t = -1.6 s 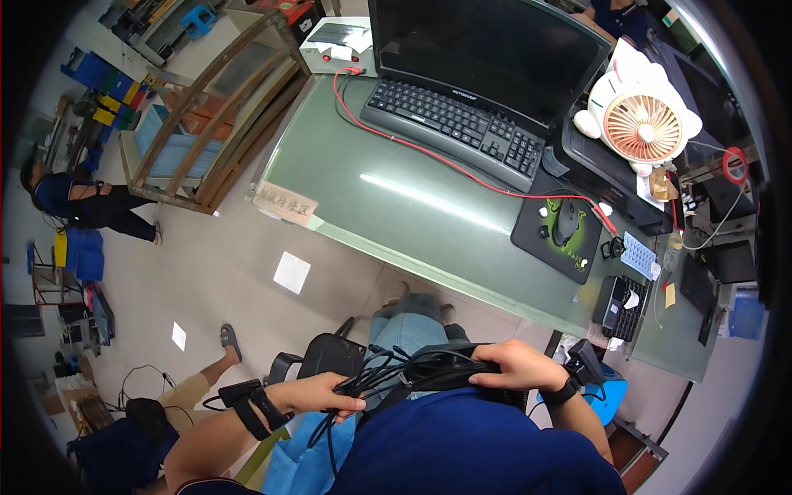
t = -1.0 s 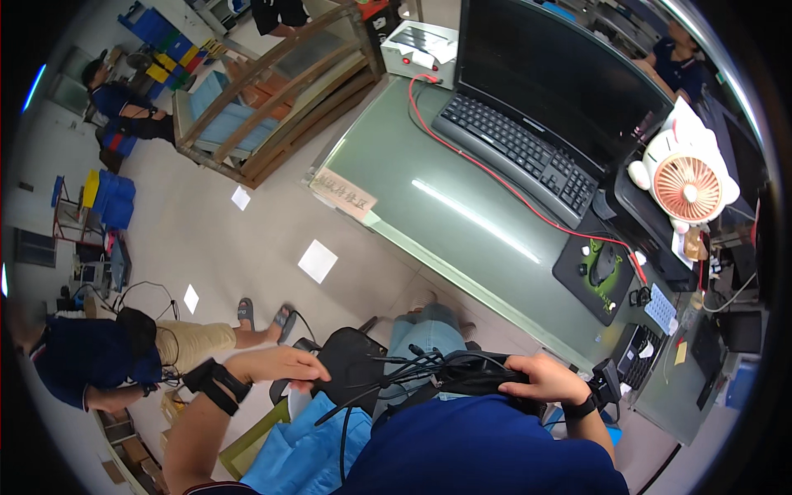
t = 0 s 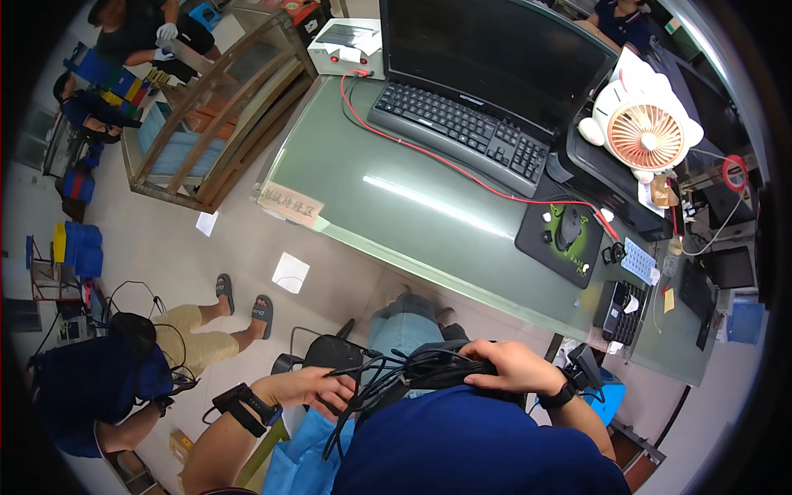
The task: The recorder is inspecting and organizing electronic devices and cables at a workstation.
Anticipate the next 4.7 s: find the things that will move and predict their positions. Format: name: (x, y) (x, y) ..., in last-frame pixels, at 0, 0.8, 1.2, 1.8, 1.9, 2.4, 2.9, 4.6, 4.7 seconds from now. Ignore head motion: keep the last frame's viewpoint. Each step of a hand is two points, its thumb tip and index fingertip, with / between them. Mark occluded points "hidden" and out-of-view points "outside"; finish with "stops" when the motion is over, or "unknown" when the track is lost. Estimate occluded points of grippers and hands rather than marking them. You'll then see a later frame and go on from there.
black cable bundle: (377, 379) (394, 366) (404, 358) (386, 327) (384, 320) (435, 254) (435, 254) (307, 384) (303, 382)
black velcro cable tie: (547, 236) (547, 236) (547, 236) (526, 244) (516, 243) (460, 231) (452, 234) (381, 288) (379, 288)
left hand: (342, 382)/(356, 387) (370, 395)/(357, 400) (364, 385)/(356, 398) (352, 356)/(342, 371) (351, 352)/(341, 366) (391, 257)/(385, 237) (428, 263)/(424, 246) (330, 365)/(336, 352) (327, 363)/(333, 350)
right hand: (467, 380)/(468, 360) (467, 376)/(466, 354) (525, 318)/(520, 310) (524, 246)/(531, 247) (510, 256)/(517, 254) (480, 237)/(467, 244) (477, 235)/(460, 239) (394, 291)/(389, 287) (392, 290)/(387, 285)

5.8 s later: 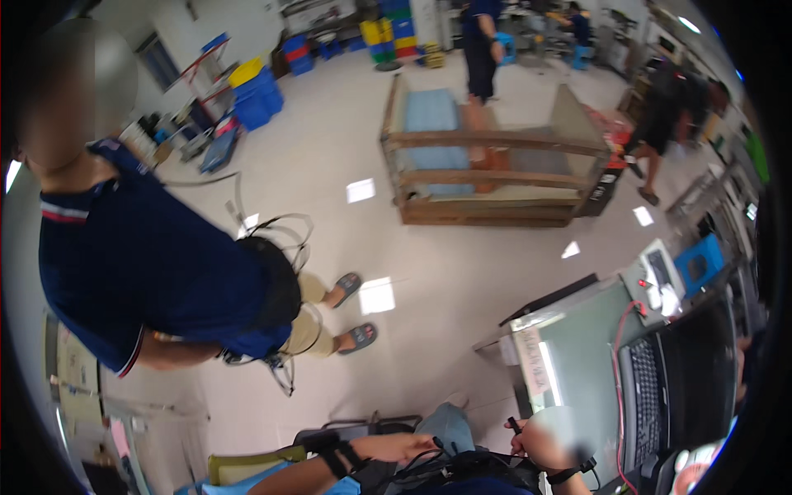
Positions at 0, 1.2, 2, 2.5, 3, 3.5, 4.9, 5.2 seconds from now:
black cable bundle: (433, 458) outside outside outside outside outside outside outside
black velcro cable tie: (514, 424) outside outside outside hidden hidden outside outside
left hand: (429, 455)/(436, 454) outside outside outside outside outside outside outside
right hand: (519, 438)/(509, 428) outside outside outside outside outside outside outside

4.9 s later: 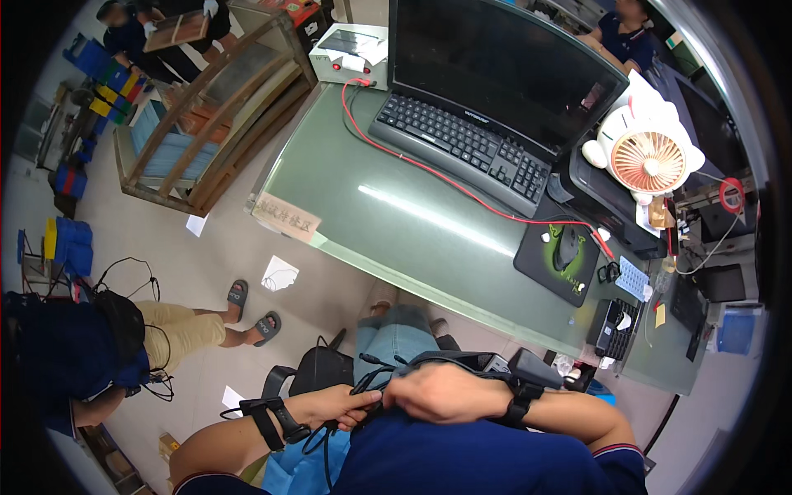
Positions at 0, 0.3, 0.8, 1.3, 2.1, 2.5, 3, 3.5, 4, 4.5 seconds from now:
black cable bundle: (369, 390) (362, 400) (352, 410) (348, 418) (349, 406) (346, 404) (346, 412) (352, 412) (351, 402) (349, 404)
black velcro cable tie: (385, 396) (384, 402) (365, 380) (347, 397) hidden hidden hidden hidden hidden hidden
left hand: (380, 392)/(358, 412) (374, 383)/(370, 408) (358, 386)/(363, 381) (338, 390)/(353, 401) (350, 420)/(355, 429) (357, 414)/(364, 422) (371, 415)/(375, 423) (345, 411)/(355, 423) (359, 401)/(363, 412) (361, 403)/(370, 415)
right hand: (406, 408)/(399, 403) (397, 413)/(377, 411) (368, 383)/(354, 376) (365, 395)/(352, 380) (385, 421)/(376, 420) (381, 424)/(376, 419) (370, 428)/(372, 417) (377, 431)/(375, 418) (386, 424)/(383, 415) (379, 413)/(380, 403)

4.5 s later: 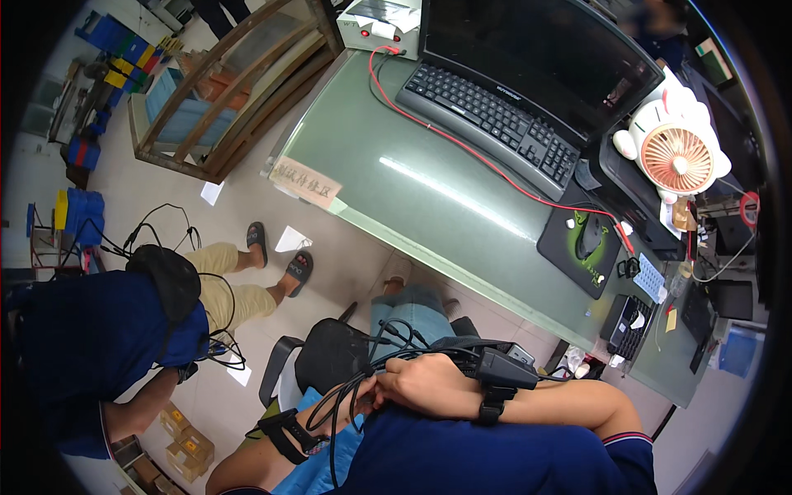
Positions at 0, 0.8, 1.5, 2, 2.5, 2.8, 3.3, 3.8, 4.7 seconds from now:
black cable bundle: (359, 381) (362, 384) (366, 422) (367, 420) (363, 420) (363, 421) (361, 415) (360, 416) (354, 421)
black velcro cable tie: hidden hidden (326, 413) (338, 400) (345, 400) (346, 397) (345, 401) (347, 403) hidden
left hand: (371, 381)/(380, 393) (344, 389)/(348, 407) (336, 400)/(361, 412) (351, 390)/(373, 411) (367, 403)/(377, 413) (371, 401)/(375, 401) (344, 404)/(337, 391) (342, 412)/(341, 403) (333, 392)/(354, 401)
right hand: (390, 393)/(391, 383) (395, 408)/(381, 402) (373, 414)/(364, 394) (366, 406)/(361, 400) (367, 409)/(360, 397) (370, 413)/(361, 397) (374, 406)/(361, 398) (366, 400)/(362, 396) (363, 402)/(341, 385)

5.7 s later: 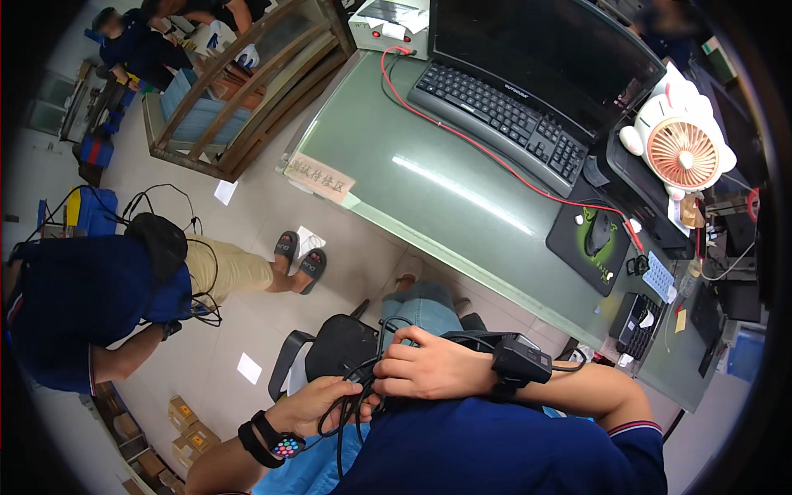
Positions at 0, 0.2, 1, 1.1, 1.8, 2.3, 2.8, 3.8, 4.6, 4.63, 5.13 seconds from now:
black cable bundle: (359, 390) (359, 390) (362, 387) (364, 387) (371, 381) (364, 384) (359, 378) (354, 385) (345, 388) stops
left hand: (356, 385)/(374, 392) (358, 385)/(374, 391) (367, 387)/(373, 395) (366, 387)/(371, 389) (364, 386)/(363, 381) (360, 388)/(355, 385) (356, 379)/(354, 375) (346, 380)/(356, 376) (340, 381)/(353, 376) (341, 382)/(354, 378) (337, 372)/(346, 393)
right hand: (398, 392)/(386, 384) (392, 401)/(389, 392) (384, 396)/(378, 386) (385, 395)/(377, 384) (373, 369)/(375, 356) (370, 376)/(371, 366) (362, 368)/(349, 353) (355, 378)/(350, 367) (358, 381)/(350, 368) (358, 380)/(350, 367) (368, 382)/(361, 372)

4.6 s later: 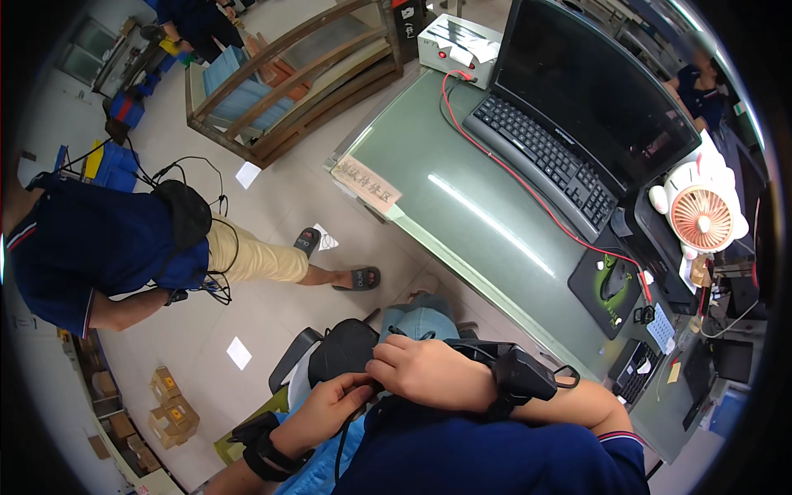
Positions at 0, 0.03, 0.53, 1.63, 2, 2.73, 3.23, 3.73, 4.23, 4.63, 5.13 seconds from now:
black cable bundle: (374, 394) (373, 393) (374, 389) (380, 375) (379, 393) (373, 388) (363, 392) (360, 391) (365, 403) stops
left hand: (368, 387)/(379, 383) (369, 388)/(379, 385) (367, 377)/(372, 399) (377, 382)/(379, 394) (376, 391)/(371, 389) (378, 392)/(366, 384) (362, 372)/(373, 379) (352, 377)/(362, 380) (359, 385)/(376, 397) (363, 382)/(377, 395) (364, 379)/(378, 392)
right hand: (392, 389)/(387, 376) (392, 387)/(387, 374) (400, 391)/(395, 380) (410, 401)/(403, 388) (388, 381)/(385, 369) (380, 371)/(377, 360) (372, 373)/(366, 360) (381, 391)/(371, 373) (387, 397)/(372, 383) (387, 396)/(376, 383) (387, 389)/(377, 378)

